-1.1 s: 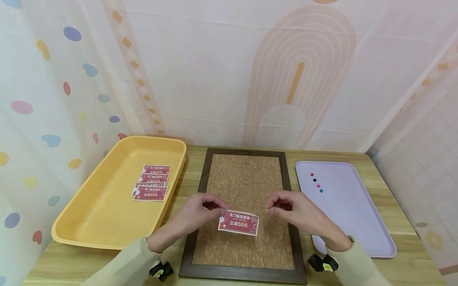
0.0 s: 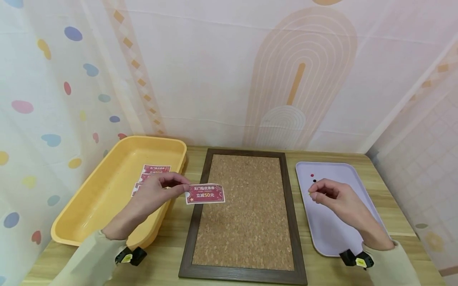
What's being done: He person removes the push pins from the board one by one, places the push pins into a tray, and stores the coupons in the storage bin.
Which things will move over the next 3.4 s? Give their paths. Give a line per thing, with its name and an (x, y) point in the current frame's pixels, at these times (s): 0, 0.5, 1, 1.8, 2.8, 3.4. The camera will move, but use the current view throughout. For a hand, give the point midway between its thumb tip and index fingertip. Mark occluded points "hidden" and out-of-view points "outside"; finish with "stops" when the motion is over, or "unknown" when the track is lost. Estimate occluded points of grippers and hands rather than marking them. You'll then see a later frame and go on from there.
red paper coupon: (205, 194) (186, 187) (174, 184) (154, 185) (148, 194) hidden
yellow push pin: (310, 193) (319, 191) (327, 192) (331, 193) (330, 197) hidden
left hand: (179, 186) (161, 180) (149, 177) (132, 179) (128, 188) unknown
right hand: (298, 193) (309, 191) (315, 191) (319, 191) (319, 196) unknown

